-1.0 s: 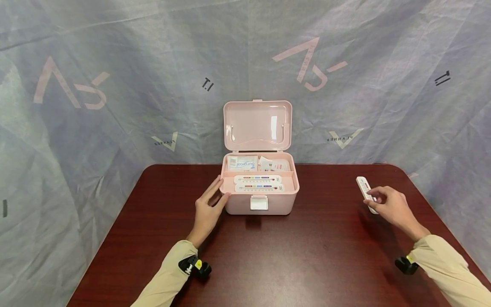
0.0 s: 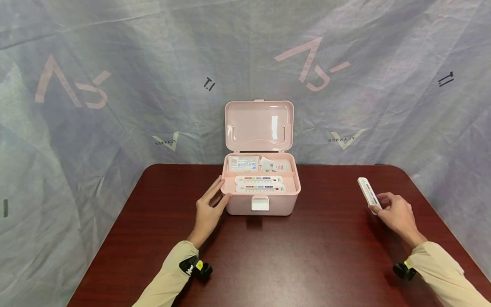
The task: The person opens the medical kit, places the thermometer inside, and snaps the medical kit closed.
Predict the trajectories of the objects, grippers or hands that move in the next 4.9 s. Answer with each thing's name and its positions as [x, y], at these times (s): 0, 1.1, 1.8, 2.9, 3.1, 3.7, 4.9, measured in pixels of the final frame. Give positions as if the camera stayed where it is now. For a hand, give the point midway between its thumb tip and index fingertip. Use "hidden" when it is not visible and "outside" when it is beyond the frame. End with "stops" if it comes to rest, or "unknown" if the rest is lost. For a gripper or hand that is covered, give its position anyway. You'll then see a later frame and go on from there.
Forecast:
white thermometer case: [370, 195] [370, 195] [371, 195] [368, 194] [367, 193] [363, 192] [356, 192]

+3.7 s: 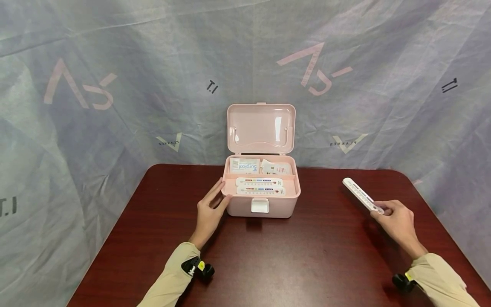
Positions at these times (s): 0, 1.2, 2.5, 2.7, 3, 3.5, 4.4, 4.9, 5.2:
white thermometer case: [363, 196] [356, 196] [346, 195] [344, 195] [343, 195] [340, 194] [335, 193] stops
right hand: [375, 208] [369, 209] [361, 207] [359, 207] [358, 207] [355, 207] [352, 205] stops

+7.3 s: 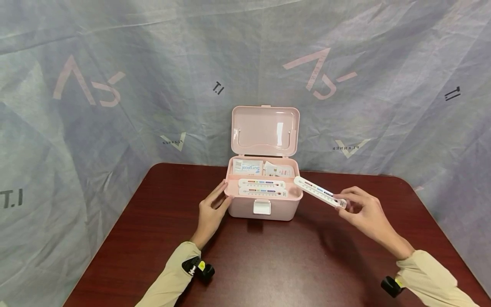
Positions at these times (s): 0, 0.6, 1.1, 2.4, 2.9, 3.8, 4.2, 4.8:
white thermometer case: [320, 193] [315, 192] [310, 191] [297, 188] [293, 187] [286, 186] [283, 186] [278, 186]
right hand: [337, 204] [333, 203] [328, 202] [316, 197] [311, 194] [304, 193] [301, 193] [296, 191]

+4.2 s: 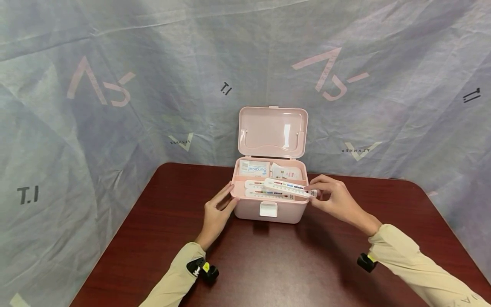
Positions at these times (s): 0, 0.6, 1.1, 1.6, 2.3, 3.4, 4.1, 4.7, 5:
white thermometer case: [290, 188] [285, 188] [282, 187] [278, 187] [272, 186] stops
right hand: [309, 195] [304, 194] [301, 193] [297, 192] [293, 191] [287, 192] stops

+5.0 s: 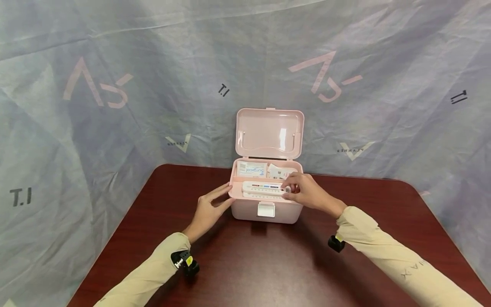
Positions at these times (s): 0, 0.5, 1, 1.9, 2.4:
left hand: [233, 193] [232, 193] [230, 190] [224, 163] [227, 145]
right hand: [283, 193] [283, 192] [290, 187] [298, 167] [304, 152]

